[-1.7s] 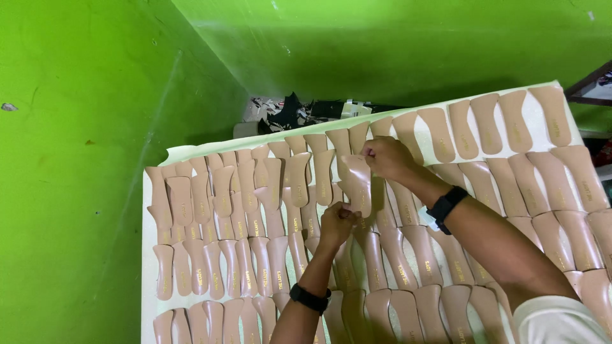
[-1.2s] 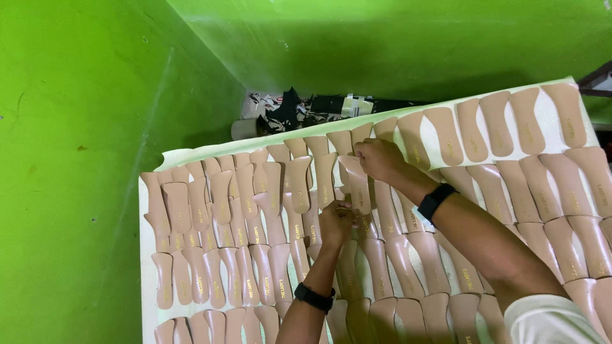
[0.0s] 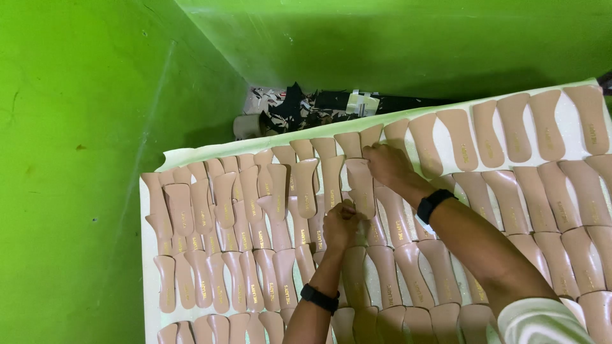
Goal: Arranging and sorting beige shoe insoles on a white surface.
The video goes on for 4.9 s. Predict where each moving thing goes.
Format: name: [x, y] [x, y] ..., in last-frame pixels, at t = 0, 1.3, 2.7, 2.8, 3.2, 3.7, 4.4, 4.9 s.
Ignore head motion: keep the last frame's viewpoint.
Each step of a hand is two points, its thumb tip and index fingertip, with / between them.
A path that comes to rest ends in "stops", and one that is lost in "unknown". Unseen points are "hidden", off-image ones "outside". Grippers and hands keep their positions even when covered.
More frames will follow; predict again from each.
left hand: [360, 215]/[355, 214] [356, 222]/[353, 203] [355, 241]/[350, 220] [354, 243]/[346, 228] [349, 237]/[346, 229] [346, 235]/[345, 224] [343, 230]/[339, 222] [334, 221]/[335, 215]
right hand: [373, 161]/[371, 160] [376, 176]/[368, 171] [387, 221]/[372, 221] [390, 229]/[373, 226] [392, 241]/[376, 234] [380, 233]/[371, 226] [377, 228]/[381, 216] [374, 225]/[377, 207]

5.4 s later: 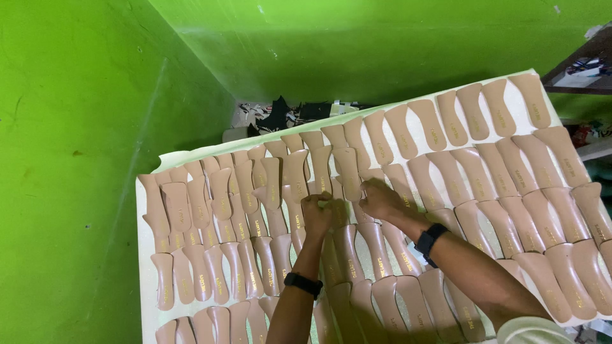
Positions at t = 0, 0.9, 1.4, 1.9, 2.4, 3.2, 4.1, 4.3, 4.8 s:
left hand: [328, 204]/[326, 197] [333, 193]/[327, 194] [332, 193]/[323, 193] [339, 199]/[314, 186] [335, 197]/[315, 191] [325, 207]/[316, 190] [359, 218]/[360, 201] [360, 220]/[361, 202] [356, 210]/[352, 202]
right hand: [362, 202]/[363, 186] [356, 194]/[365, 198] [355, 194]/[364, 193] [356, 194]/[367, 194] [355, 195]/[366, 198] [359, 189]/[358, 184] [388, 199]/[385, 191] [388, 207]/[380, 193] [369, 192]/[366, 185]

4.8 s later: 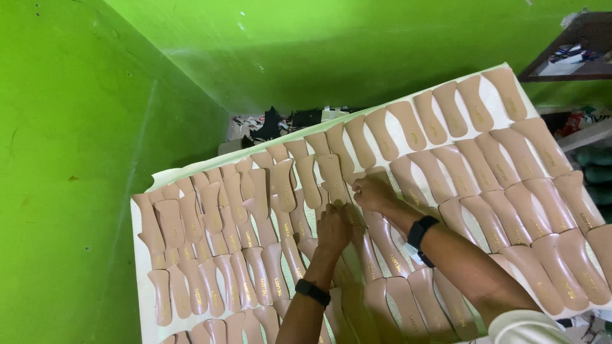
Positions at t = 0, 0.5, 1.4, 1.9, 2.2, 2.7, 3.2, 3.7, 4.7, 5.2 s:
beige insole with gold lettering: [333, 178] [333, 178] [331, 179] [333, 182] [339, 182] [333, 178] [330, 175] [324, 163] stops
left hand: [346, 215]/[341, 207] [346, 227]/[341, 209] [343, 228]/[338, 209] [342, 228]/[335, 205] [342, 226]/[340, 210] [342, 227]/[333, 204] [344, 230]/[334, 205] [346, 229]/[335, 205] outside/[181, 336] outside
right hand: [358, 196]/[355, 189] [344, 166]/[349, 165] [332, 164]/[340, 165] [338, 170]/[342, 169] [344, 166]/[347, 164] [334, 165]/[344, 162] [335, 160]/[338, 156] [344, 161]/[346, 158] [350, 246]/[345, 239] [242, 327]/[242, 321]

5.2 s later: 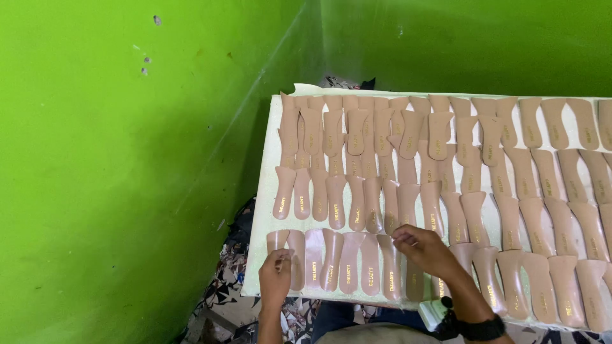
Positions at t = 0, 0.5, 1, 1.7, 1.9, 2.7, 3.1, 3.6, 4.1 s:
beige insole with gold lettering: [275, 245] [275, 245] [275, 245] [256, 241] [263, 243] [267, 247] [262, 242] [265, 243] [274, 250]
beige insole with gold lettering: [296, 259] [296, 259] [296, 259] [296, 259] [296, 259] [296, 259] [298, 258] [281, 202] [288, 210]
left hand: [286, 259]/[287, 252] [285, 247]/[285, 239] [289, 253]/[272, 239] [267, 245]/[258, 241] [266, 246]/[262, 243] [266, 243]/[264, 241] [258, 237]/[258, 236] [262, 238]/[262, 236] [274, 243]/[272, 238]
right hand: [398, 244]/[394, 240] [326, 232]/[326, 225] [297, 237]/[292, 225] [295, 241]/[288, 224] [297, 236]/[294, 224] [297, 242]/[285, 221] [292, 240]/[295, 229] [286, 188]/[282, 178] [289, 189]/[289, 187]

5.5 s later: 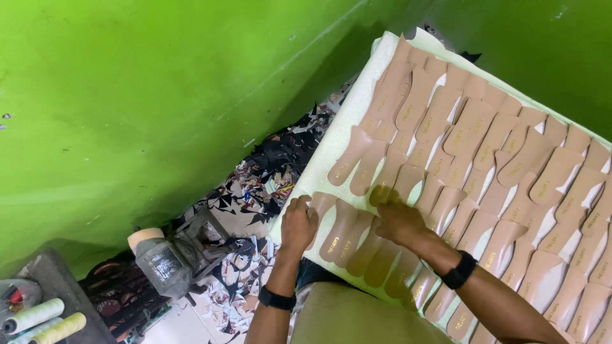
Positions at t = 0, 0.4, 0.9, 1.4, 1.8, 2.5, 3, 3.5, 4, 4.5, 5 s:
beige insole with gold lettering: [366, 251] [366, 251] [366, 251] [366, 251] [366, 251] [366, 251] [366, 251] [406, 284] [389, 277] [365, 253] [365, 253]
left hand: [313, 211]/[309, 199] [315, 218]/[307, 201] [308, 228]/[304, 212] [305, 227]/[304, 218] [317, 228]/[313, 217] [351, 252]/[345, 234] [376, 285]/[369, 266] [351, 270]/[346, 260] [367, 277]/[365, 265] [326, 257]/[319, 242] [308, 241]/[290, 222]
right hand: [379, 230]/[381, 215] [380, 231]/[376, 209] [379, 219]/[383, 214] [347, 213]/[349, 207] [361, 219]/[360, 213] [388, 229]/[386, 215] [401, 249]/[397, 225] [404, 250]/[405, 244] [400, 251]/[398, 244] [383, 235]/[383, 228] [341, 214]/[342, 198]

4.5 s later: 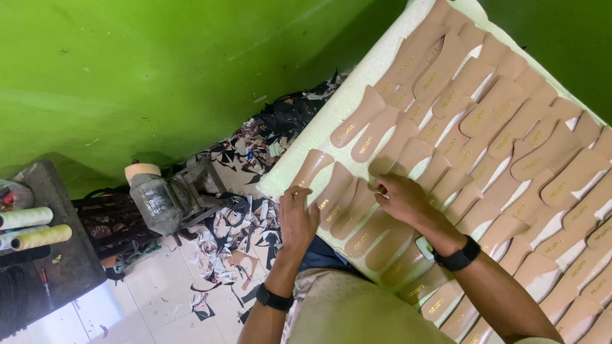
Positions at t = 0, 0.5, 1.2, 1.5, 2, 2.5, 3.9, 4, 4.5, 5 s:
beige insole with gold lettering: [368, 232] [368, 232] [368, 232] [368, 232] [368, 232] [368, 232] [368, 232] [368, 232] [368, 232] [352, 203]
left hand: [315, 207]/[310, 191] [301, 192]/[286, 169] [297, 180]/[289, 173] [293, 180]/[290, 178] [293, 182]/[291, 178] [293, 179]/[290, 176] stops
right hand: [377, 197]/[378, 191] [338, 168]/[343, 154] [338, 163]/[343, 156] [340, 161]/[347, 148] [343, 161]/[355, 161] [339, 165]/[350, 163] [339, 163]/[334, 161] [341, 162]/[337, 159] [366, 187]/[364, 180] [366, 179]/[366, 176]

